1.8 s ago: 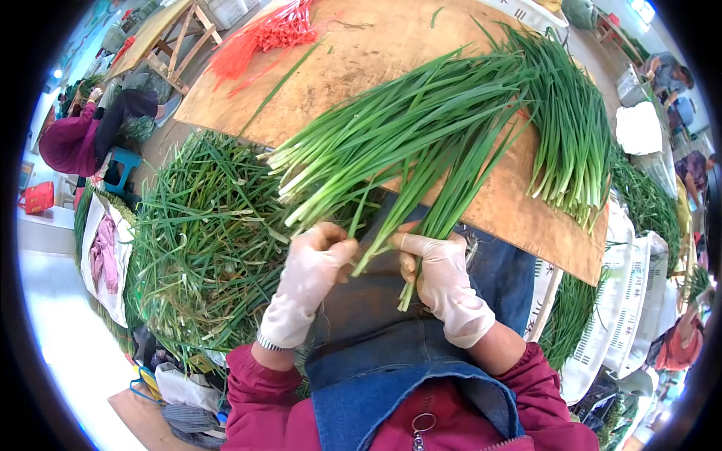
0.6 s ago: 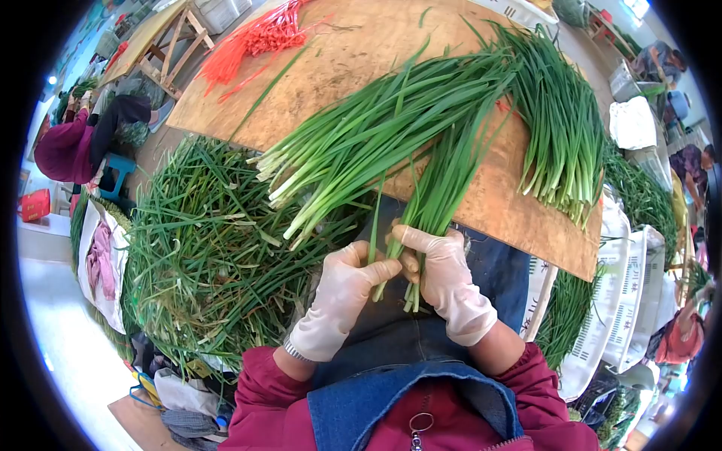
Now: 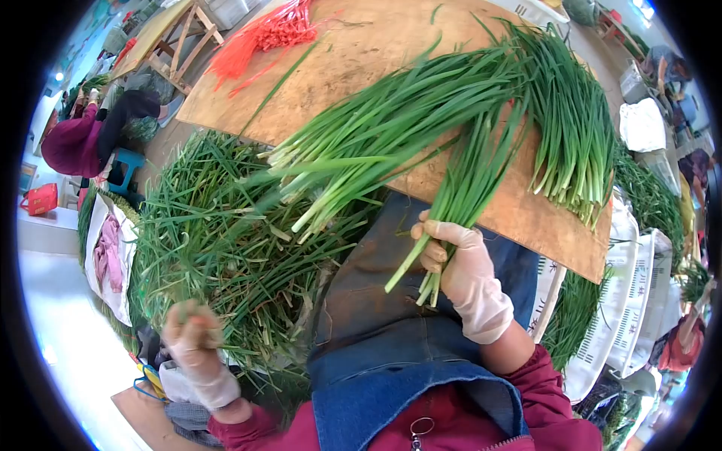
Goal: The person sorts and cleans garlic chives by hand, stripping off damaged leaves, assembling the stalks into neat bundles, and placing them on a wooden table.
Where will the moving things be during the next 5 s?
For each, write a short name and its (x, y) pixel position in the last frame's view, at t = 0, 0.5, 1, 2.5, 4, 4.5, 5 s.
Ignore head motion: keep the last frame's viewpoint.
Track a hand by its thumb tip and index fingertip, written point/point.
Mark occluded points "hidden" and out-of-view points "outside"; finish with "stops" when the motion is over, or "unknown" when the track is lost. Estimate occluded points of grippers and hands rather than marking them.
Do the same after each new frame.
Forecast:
bunch of garlic chives: (467, 192) (516, 180) (461, 183) (443, 179) (491, 181) (526, 174) (488, 179)
left hand: (194, 315)/(198, 311) (308, 234)/(290, 211) (361, 288)/(375, 261) (368, 261)/(365, 249) (422, 170)/(417, 168) (246, 115)/(245, 102) (383, 241)/(376, 235)
right hand: (432, 224)/(425, 216) (495, 221)/(470, 191) (414, 230)/(410, 219) (397, 229)/(399, 227) (482, 223)/(455, 210) (532, 222)/(490, 205) (459, 222)/(446, 212)

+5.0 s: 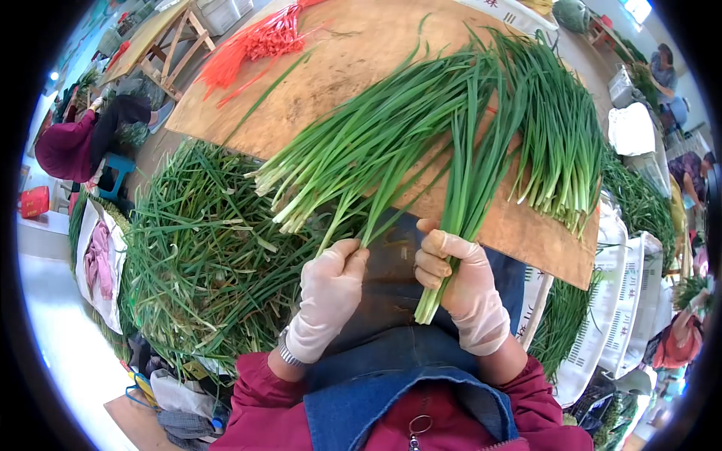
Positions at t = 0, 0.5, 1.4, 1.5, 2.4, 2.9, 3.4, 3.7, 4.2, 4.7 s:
bunch of garlic chives: (470, 192) (455, 195) (456, 197) (457, 198) (454, 184) (452, 192) (447, 185) (493, 177) (455, 185) (461, 189)
single garlic chive stalk: (389, 186) (414, 206) (415, 219) (418, 220) hidden hidden hidden hidden hidden hidden
single garlic chive stalk: (344, 205) (344, 205) (344, 205) (344, 205) (344, 205) (402, 198) hidden hidden hidden hidden
left hand: (367, 253)/(361, 247) (387, 278)/(388, 276) (257, 289)/(260, 286) (201, 293)/(213, 299) (263, 293)/(252, 284) (374, 281)/(375, 267) (313, 230)/(306, 218) (302, 202)/(295, 193) (387, 277)/(390, 250) (357, 213)/(355, 215)
right hand: (441, 235)/(429, 225) (408, 233)/(399, 233) (418, 229)/(412, 224) (419, 229)/(411, 225) (436, 219)/(415, 209) (420, 225)/(417, 219) (418, 234)/(408, 223) (473, 226)/(455, 208) (430, 223)/(417, 218) (447, 230)/(432, 219)

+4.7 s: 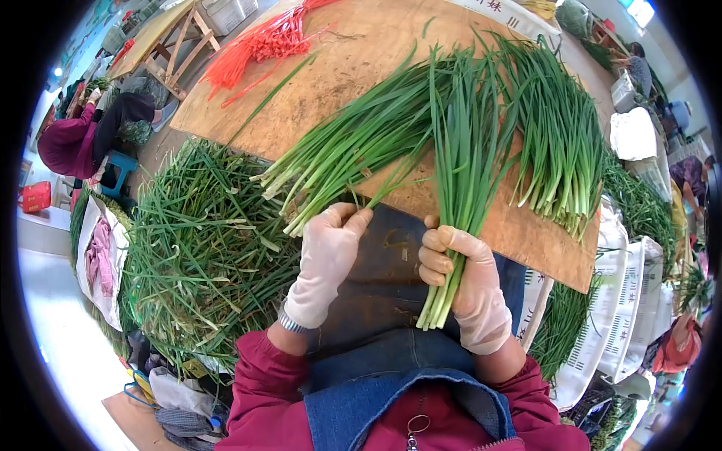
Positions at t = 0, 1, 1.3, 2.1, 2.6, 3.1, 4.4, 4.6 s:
bunch of garlic chives: (464, 192) (436, 186) (439, 187) (473, 182) (462, 187) (461, 190) (465, 191) (471, 192)
left hand: (361, 214)/(359, 216) (360, 223)/(375, 231) (360, 211)/(374, 219) (335, 241)/(341, 240) (402, 254)/(397, 242) (337, 267)/(330, 252) (234, 291)/(221, 279) (308, 263)/(298, 254)
right hand: (449, 231)/(434, 221) (395, 223)/(388, 226) (401, 221)/(394, 224) (436, 205)/(432, 206) (420, 222)/(418, 223) (418, 221)/(416, 224) (433, 230)/(428, 220) (444, 232)/(438, 215)

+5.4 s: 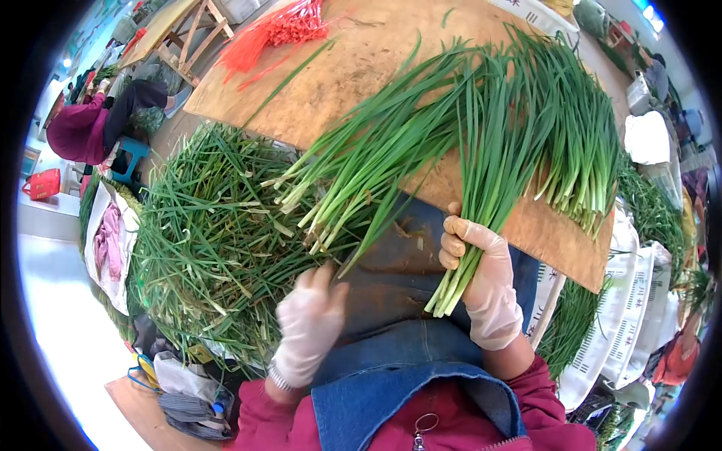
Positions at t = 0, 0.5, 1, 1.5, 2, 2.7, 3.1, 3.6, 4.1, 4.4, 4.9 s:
bunch of garlic chives: (490, 186) (467, 188) (494, 182) (494, 184) (474, 185) (476, 187) (487, 189) (487, 187) (484, 186) stops
left hand: (343, 284)/(327, 266) (417, 292)/(419, 277) (339, 229)/(334, 229) (355, 247)/(346, 231) (400, 251)/(405, 248) (435, 209)/(432, 204) (173, 219)/(164, 209) (417, 297)/(428, 284) (387, 281)/(378, 262) (420, 238)/(427, 250) (415, 262)/(414, 268)
right hand: (461, 223)/(456, 206) (436, 237)/(430, 224) (475, 223)/(459, 207) (469, 218)/(458, 206) (443, 225)/(436, 219) (450, 226)/(444, 224) (458, 223)/(451, 223) (460, 222)/(451, 223) (449, 215)/(441, 219) (452, 213)/(443, 210) (445, 216)/(434, 218)

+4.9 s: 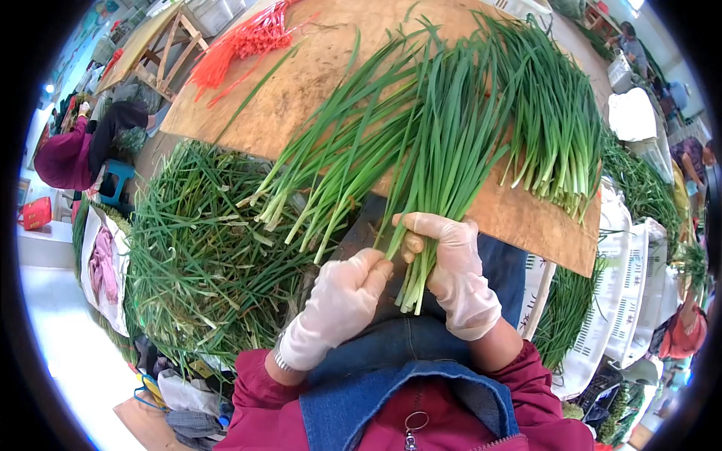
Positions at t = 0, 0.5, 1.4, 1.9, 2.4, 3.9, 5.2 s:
bunch of garlic chives: (448, 175) (471, 174) (474, 176) (477, 178) (489, 182) (451, 193) (439, 193)
left hand: (386, 263)/(386, 269) (191, 287)/(184, 280) (367, 276)/(352, 257) (337, 256)/(331, 254) (348, 268)/(342, 271) (403, 285)/(395, 283) (393, 278)/(374, 270)
right hand: (412, 213)/(402, 216) (442, 205)/(427, 209) (445, 215)/(434, 216) (465, 215)/(445, 202) (472, 222)/(458, 202) (413, 246)/(409, 223) (403, 240)/(400, 230)

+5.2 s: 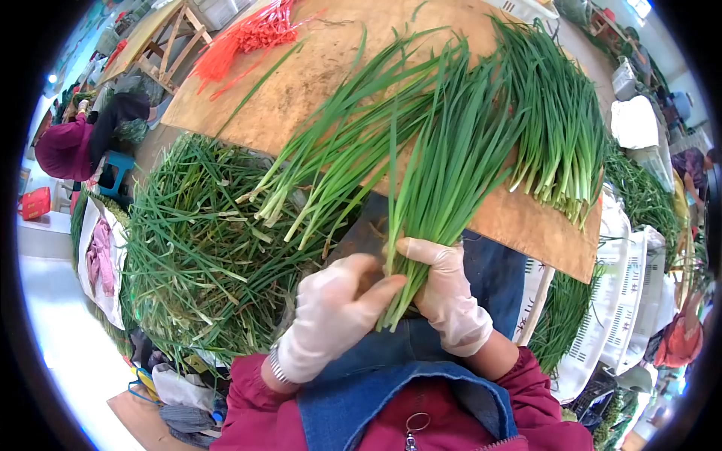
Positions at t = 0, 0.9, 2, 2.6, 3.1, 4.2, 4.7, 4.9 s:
bunch of garlic chives: (442, 194) (465, 182) (443, 183) (450, 180) (465, 173) (444, 174) (451, 175) (456, 174)
left hand: (393, 279)/(374, 271) (327, 233)/(319, 235) (366, 271)/(364, 266) (281, 288)/(286, 295) (234, 286)/(249, 292) (399, 255)/(392, 250) (236, 268)/(227, 275) (293, 218)/(279, 212)
right hand: (405, 241)/(402, 230) (435, 228)/(429, 214) (410, 226)/(396, 211) (437, 219)/(417, 201) (449, 212)/(432, 195) (407, 222)/(403, 219) (426, 218)/(418, 205) (433, 220)/(424, 201)

